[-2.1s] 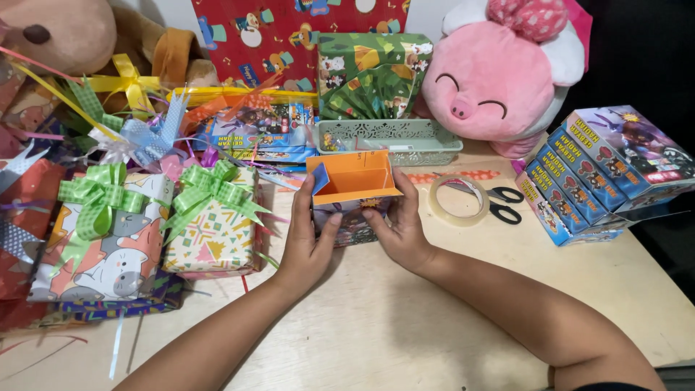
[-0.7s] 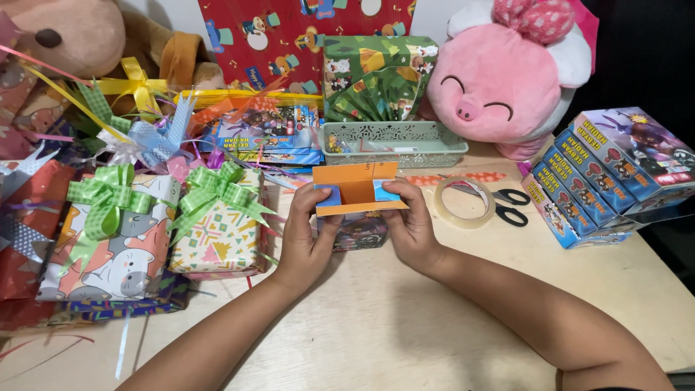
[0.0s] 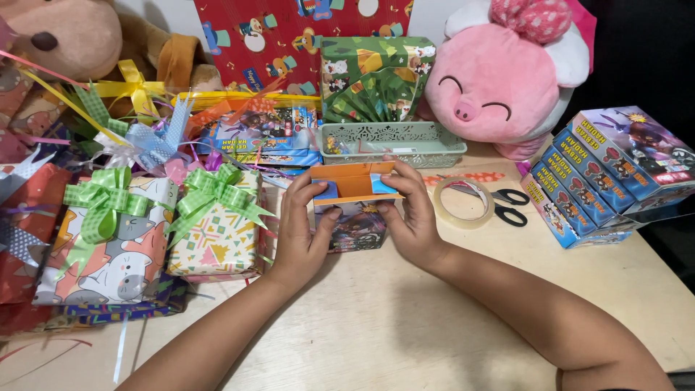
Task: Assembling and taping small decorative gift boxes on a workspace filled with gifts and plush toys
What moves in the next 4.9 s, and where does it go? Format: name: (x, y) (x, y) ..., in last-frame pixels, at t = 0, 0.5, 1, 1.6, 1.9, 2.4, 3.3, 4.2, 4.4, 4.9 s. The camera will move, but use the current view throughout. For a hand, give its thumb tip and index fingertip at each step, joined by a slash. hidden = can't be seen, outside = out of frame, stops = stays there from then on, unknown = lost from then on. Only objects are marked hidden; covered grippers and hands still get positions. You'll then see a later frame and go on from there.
blue Free Fire gift box: (355, 212) (353, 214) (354, 216) (356, 214) (355, 214) (353, 209) (335, 185) (319, 179) stops
left hand: (333, 211)/(324, 187) (335, 210)/(326, 183) (319, 201)/(325, 192) (330, 207)/(340, 188) (341, 212)/(339, 187) (340, 208)/(339, 187) (332, 215)/(288, 170) (353, 232)/(343, 188) (372, 259)/(392, 235) (371, 257)/(375, 231)
right hand: (384, 201)/(385, 177) (381, 203)/(378, 182) (390, 194)/(380, 186) (389, 190)/(377, 174) (390, 195)/(378, 173) (359, 228)/(383, 167) (351, 216)/(360, 166) (346, 218)/(354, 164) (373, 209)/(373, 172) (431, 208)/(434, 172)

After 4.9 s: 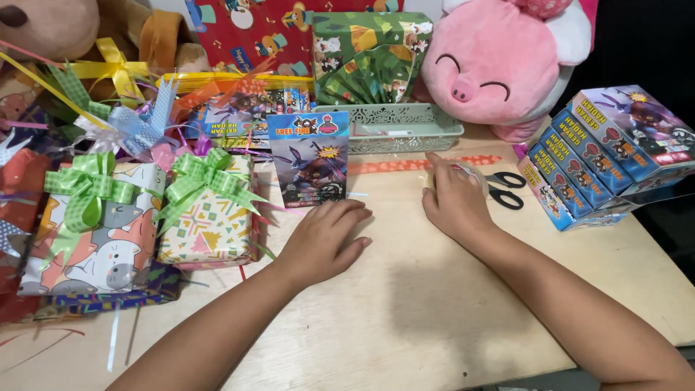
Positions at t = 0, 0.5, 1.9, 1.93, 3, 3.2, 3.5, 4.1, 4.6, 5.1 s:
roll of clear tape: (456, 185) (376, 213) (362, 237) (362, 238) (371, 237) (370, 236) (371, 237) (369, 235) (359, 228) (356, 228)
black-handled scissors: (496, 187) (496, 187) (496, 187) (496, 187) (496, 187) (496, 187) (496, 187) (496, 187) (471, 176) (473, 179)
left hand: (366, 242)/(371, 216) (380, 283)/(365, 189) (385, 285)/(368, 201) (385, 284)/(369, 201) (390, 271)/(370, 211) (390, 268)/(373, 210) (392, 267)/(378, 211) (391, 267)/(378, 210) (380, 252)/(360, 190) (378, 251)/(358, 188)
right hand: (427, 193)/(430, 155) (385, 234)/(400, 202) (370, 221)/(366, 217) (371, 218)/(366, 213) (371, 219)/(367, 211) (370, 217)/(368, 208) (373, 218)/(372, 194) (382, 198)/(377, 205) (488, 173)/(484, 167) (496, 189)/(474, 169)

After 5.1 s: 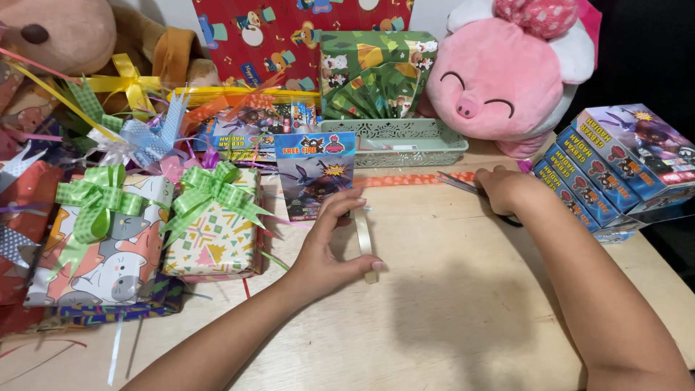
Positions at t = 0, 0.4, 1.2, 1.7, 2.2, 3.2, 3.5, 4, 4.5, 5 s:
roll of clear tape: (364, 244) (364, 245) (372, 249) (372, 251) (373, 251) (368, 245) (370, 245) (370, 242) (384, 223) (451, 203)
black-handled scissors: (480, 193) (481, 197) (444, 222) (440, 224) (443, 225) (459, 194) (480, 188) (478, 200) stops
left hand: (385, 267)/(365, 202) (385, 267)/(366, 203) (385, 271)/(371, 208) (388, 278)/(379, 217) (389, 280)/(380, 217) (386, 278)/(349, 190) (388, 279)/(351, 188) (390, 276)/(353, 190) (381, 261)/(342, 197) (381, 266)/(360, 207)
right hand: (504, 204)/(481, 183) (512, 214)/(484, 187) (482, 232)/(422, 217) (470, 232)/(416, 219) (470, 232)/(417, 220) (490, 205)/(442, 189) (496, 202)/(470, 185) (448, 219)/(431, 198) (396, 257)/(410, 249) (447, 223)/(457, 215)

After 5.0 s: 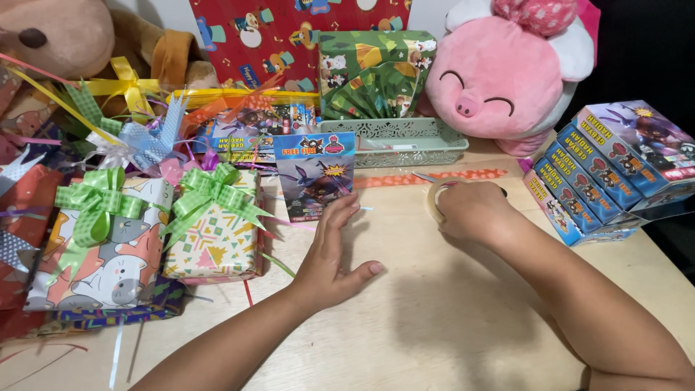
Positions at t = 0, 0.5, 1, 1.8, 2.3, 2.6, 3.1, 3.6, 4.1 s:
blue Free Fire gift box: (315, 176) (315, 176) (315, 176) (324, 180) (339, 194) (341, 199) stops
roll of clear tape: (451, 202) (464, 211) stops
left hand: (381, 267)/(358, 208) (385, 269)/(375, 220) (367, 239)/(360, 215) (308, 145)/(283, 123) (330, 155)/(304, 134) (324, 158)/(303, 144) (319, 167)/(306, 153) (318, 167)/(309, 150) (318, 167)/(310, 145)
right hand: (447, 223)/(457, 214) (375, 224)/(366, 214) (377, 222)/(376, 223) (338, 162)/(363, 114) (356, 158)/(379, 106) (357, 171)/(362, 118) (355, 165)/(348, 153) (342, 162)/(342, 157) (338, 161)/(335, 160)

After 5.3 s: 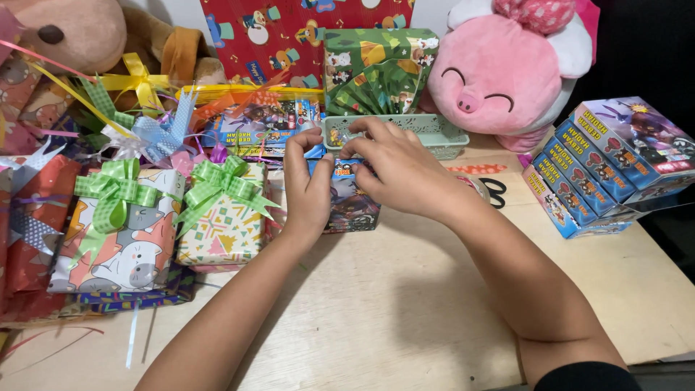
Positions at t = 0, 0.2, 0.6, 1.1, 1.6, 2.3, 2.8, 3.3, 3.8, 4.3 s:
blue Free Fire gift box: (346, 194) (346, 194) (348, 195) (346, 195) (349, 190) (413, 162) (559, 145) (669, 113) (663, 121) (662, 122)
left hand: (326, 157)/(319, 142) (325, 157)/(319, 143) (325, 158)/(324, 154) (325, 151)/(325, 157) (331, 180)/(320, 164) (361, 200)/(357, 174) (405, 255)/(401, 216) stops
right hand: (357, 171)/(347, 161) (356, 170)/(351, 167) (353, 161)/(344, 173) (351, 160)/(353, 172) (348, 199)/(362, 170) (444, 177)/(456, 140) (562, 201)/(580, 134) (692, 140)/outside outside outside

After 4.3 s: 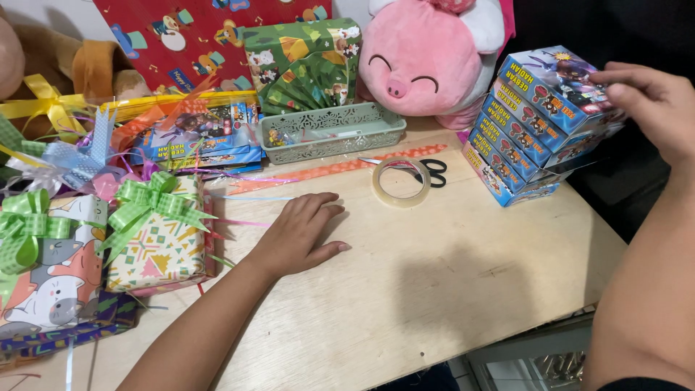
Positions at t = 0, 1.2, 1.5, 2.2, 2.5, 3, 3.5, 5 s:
blue Free Fire gift box: (565, 88) (459, 172) (456, 172) (457, 173) (461, 176) stops
left hand: (346, 247)/(341, 212) (420, 223)/(406, 192) (414, 221)/(401, 192) (414, 223)/(401, 188) (402, 232)/(380, 182) (378, 240)/(347, 182) (379, 246)/(348, 191) (355, 263)/(340, 214)
right hand: (610, 88)/(598, 75) (436, 199)/(460, 174) (442, 198)/(463, 179) (446, 203)/(467, 179) (391, 198)/(382, 168) (369, 197)/(361, 173) (360, 213)/(351, 191) (229, 157)/(219, 131)

